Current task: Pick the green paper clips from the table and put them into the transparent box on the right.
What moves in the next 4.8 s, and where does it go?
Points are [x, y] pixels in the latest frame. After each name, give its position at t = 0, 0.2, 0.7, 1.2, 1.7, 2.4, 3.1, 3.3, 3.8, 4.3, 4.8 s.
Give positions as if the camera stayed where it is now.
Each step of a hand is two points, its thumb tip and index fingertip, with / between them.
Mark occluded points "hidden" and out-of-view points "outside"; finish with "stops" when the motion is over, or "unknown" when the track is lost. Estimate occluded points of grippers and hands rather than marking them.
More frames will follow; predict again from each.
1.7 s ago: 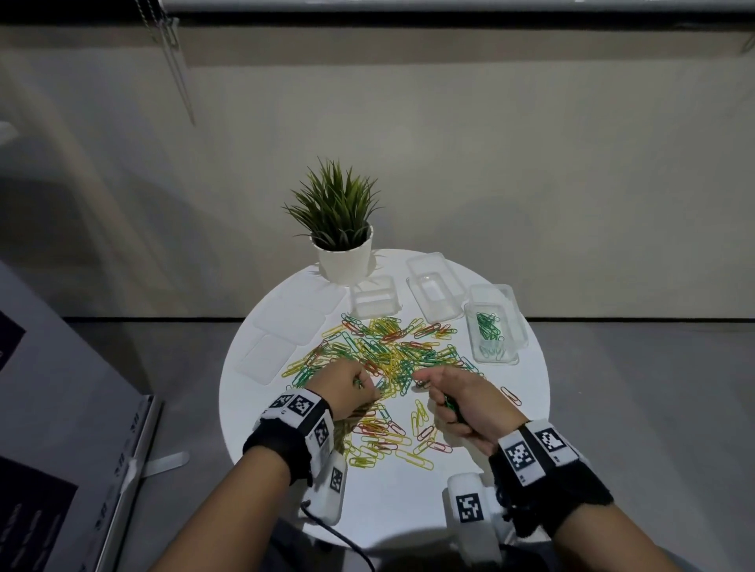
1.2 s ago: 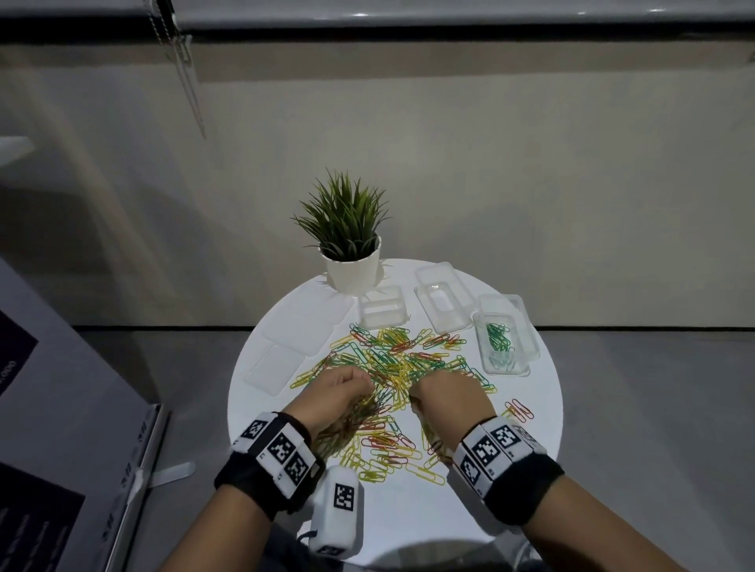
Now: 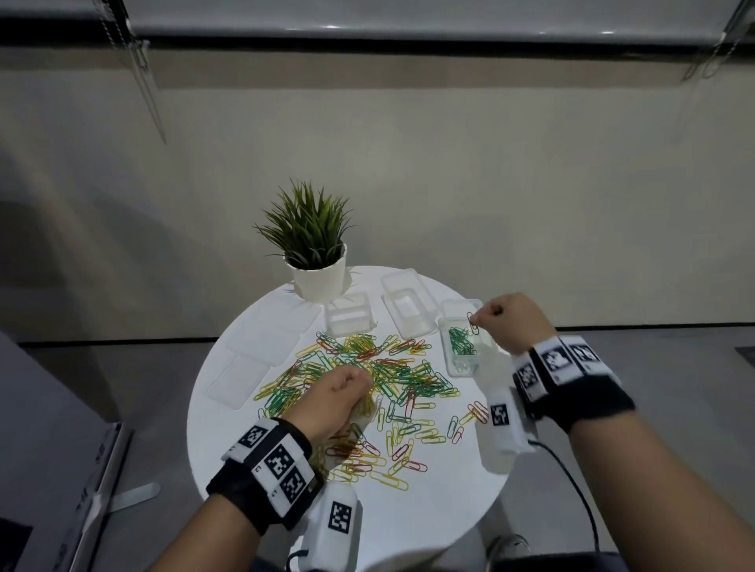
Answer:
left hand: [370, 374]/[371, 389] [373, 379]/[373, 391] [389, 368]/[388, 382] [474, 318]/[463, 313] [452, 315]/[462, 304] [370, 421]/[383, 407] [362, 407]/[365, 402] [365, 425]/[360, 416] [361, 419]/[358, 423] [338, 391]/[352, 393] [352, 421]/[335, 425]
right hand: [471, 313]/[470, 323] [456, 311]/[462, 315] [475, 297]/[460, 294] [481, 353]/[483, 312] [494, 373]/[494, 350] [443, 423]/[441, 426] [442, 421]/[442, 421] [437, 412]/[418, 399] [419, 421]/[414, 425] [417, 420]/[415, 418] [414, 412]/[414, 393]

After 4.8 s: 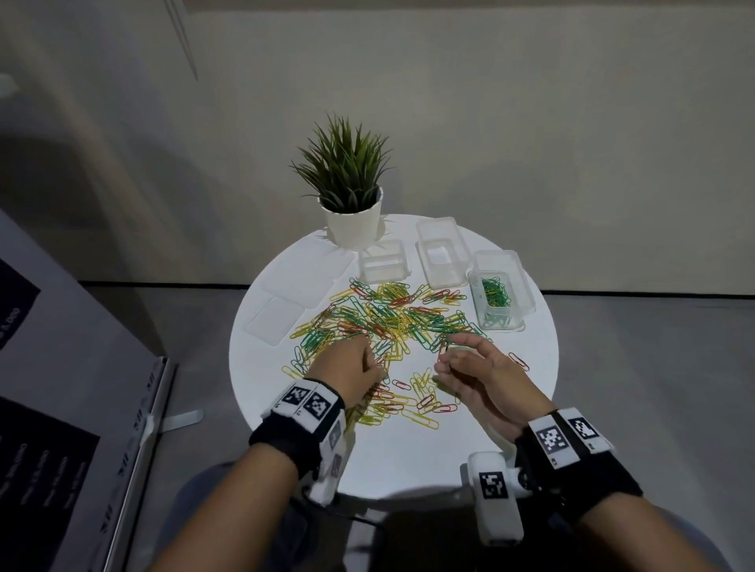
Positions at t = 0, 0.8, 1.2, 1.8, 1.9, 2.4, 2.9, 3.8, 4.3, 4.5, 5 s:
bunch of green paper clips: hidden hidden hidden [346, 340] [348, 341] [365, 333] [364, 340] [349, 339] [341, 339] hidden hidden
bunch of green paper clips: hidden hidden [455, 368] hidden hidden hidden hidden hidden hidden [440, 318] [455, 347]
left hand: [385, 363]/[369, 365] [370, 354]/[368, 356] [357, 332]/[358, 347] [347, 315]/[371, 327] [348, 314]/[372, 325] [355, 309]/[387, 313] [353, 314]/[379, 319] [366, 338]/[362, 346] [348, 312]/[351, 327] [373, 326]/[380, 338] [389, 355]/[387, 356]
right hand: [448, 357]/[449, 339] [405, 375]/[416, 377] [445, 349]/[448, 359] [454, 346]/[439, 357] [435, 349]/[426, 355] [368, 339]/[369, 333] [377, 336]/[381, 338] [390, 336]/[389, 344] [400, 324]/[407, 335] [434, 306]/[440, 313] [442, 325]/[425, 327]

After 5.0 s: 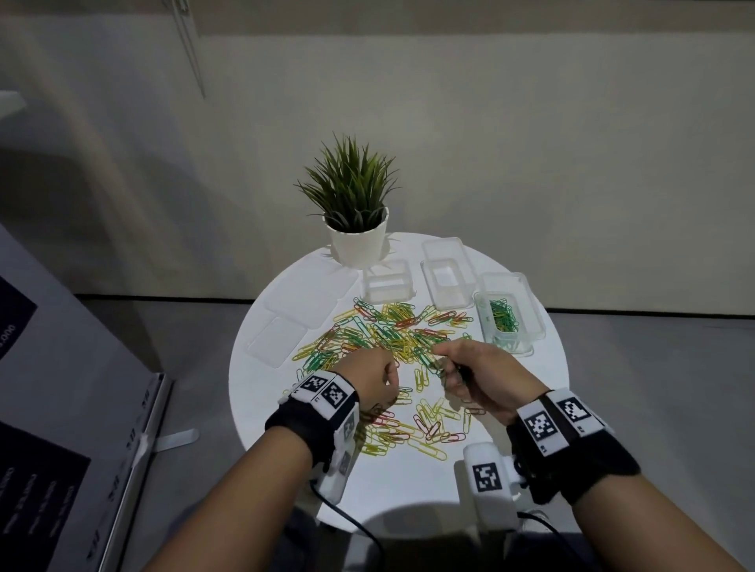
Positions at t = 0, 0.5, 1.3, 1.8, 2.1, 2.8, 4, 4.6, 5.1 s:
left hand: [394, 380]/[391, 380] [398, 376]/[394, 376] [436, 338]/[438, 348] [419, 382]/[416, 363] [421, 349]/[421, 356] [443, 374]/[434, 375] [439, 327]/[434, 336] [440, 328]/[436, 346] [429, 334]/[446, 340]
right hand: [449, 350]/[432, 351] [439, 359]/[439, 363] [491, 349]/[483, 360] [479, 363]/[468, 352] [465, 363]/[462, 358] [496, 360]/[503, 370] [505, 287]/[497, 283] [456, 346]/[444, 344] [460, 352]/[440, 350]

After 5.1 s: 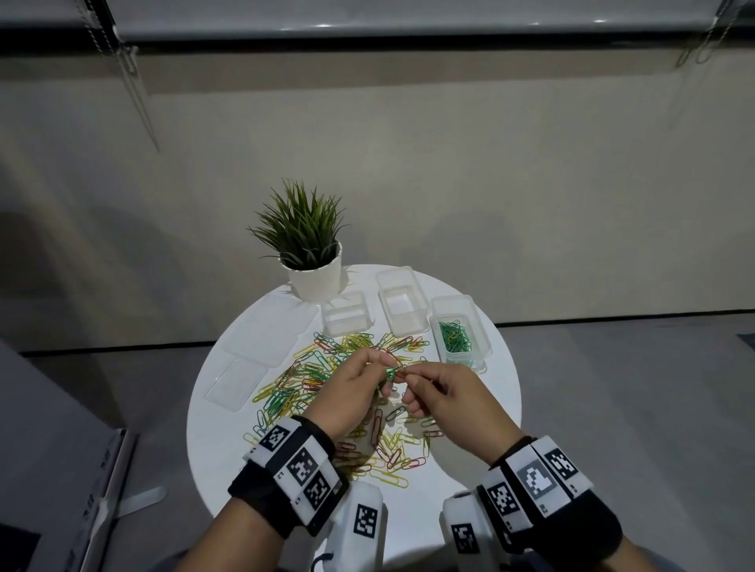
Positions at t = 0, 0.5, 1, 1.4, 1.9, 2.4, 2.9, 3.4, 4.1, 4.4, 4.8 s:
yellow paper clip: [399, 370] [402, 369] [406, 369] [398, 387] [402, 388] [412, 375] [404, 378] [415, 375] hidden hidden hidden
left hand: [380, 363]/[396, 367] [384, 355]/[380, 380] [386, 359]/[383, 382] [389, 368]/[388, 386] [395, 379]/[390, 404] [404, 388]/[416, 386] [391, 373]/[400, 392] [393, 381]/[399, 398] [374, 359]/[390, 376] [362, 375]/[376, 397] [398, 341]/[406, 363]
right hand: [410, 378]/[391, 378] [415, 375]/[410, 382] [418, 368]/[416, 366] [405, 397]/[406, 394] [412, 387]/[409, 389] [422, 374]/[411, 368] [418, 384]/[408, 379] [422, 382]/[417, 377] [413, 409]/[428, 393] [470, 342]/[459, 349] [495, 313]/[478, 308]

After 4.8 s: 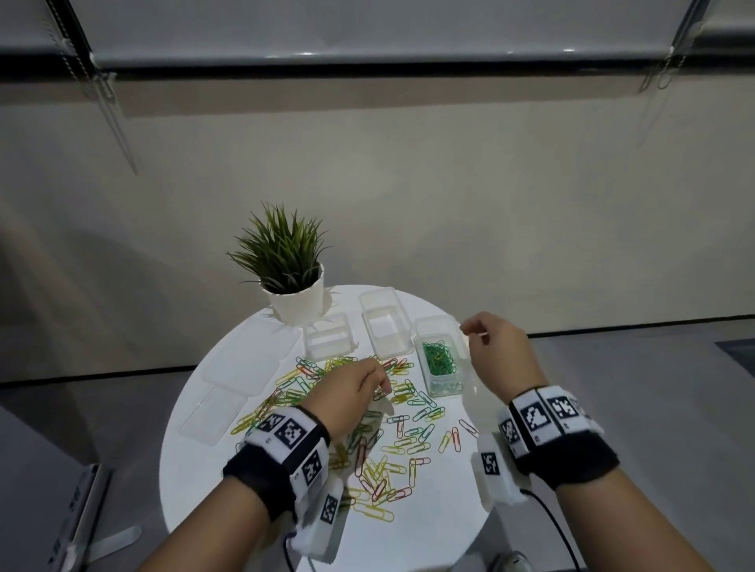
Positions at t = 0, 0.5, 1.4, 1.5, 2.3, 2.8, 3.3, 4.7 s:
green paper clip: hidden hidden hidden [442, 353] [462, 341] [464, 364] [449, 364] hidden
left hand: [380, 366]/[388, 389] [384, 350]/[391, 371] [360, 368]/[366, 388] [361, 371]/[368, 391] [428, 320]/[430, 324] [440, 334]/[437, 333] [439, 363]/[444, 363] [407, 354]/[414, 358]
right hand: [476, 334]/[460, 329] [436, 342]/[432, 333] [444, 337]/[445, 342] [449, 332]/[447, 339] [476, 339]/[482, 337] [480, 363]/[486, 362] [460, 360]/[462, 358] [457, 405]/[445, 413]

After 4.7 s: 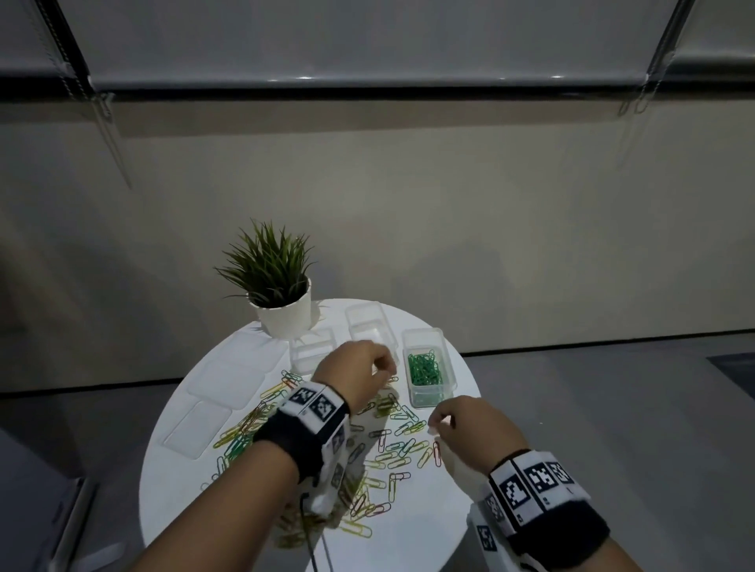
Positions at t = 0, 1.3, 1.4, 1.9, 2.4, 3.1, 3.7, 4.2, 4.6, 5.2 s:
left hand: [389, 367]/[396, 372] [385, 443]/[385, 444] [380, 446]/[380, 447] [372, 447]/[381, 449] [376, 424]/[380, 431] [382, 430]/[377, 434] [378, 397]/[381, 397] [397, 428]/[394, 423] [388, 424]/[377, 429] [347, 390]/[348, 393]
right hand: [438, 419]/[426, 427] [424, 438]/[425, 442] [430, 430]/[431, 433] [420, 446]/[416, 449] [439, 418]/[427, 419] [421, 430]/[422, 433] [419, 418]/[423, 428] [416, 436]/[426, 427] [421, 422]/[427, 414] [427, 419]/[426, 410]

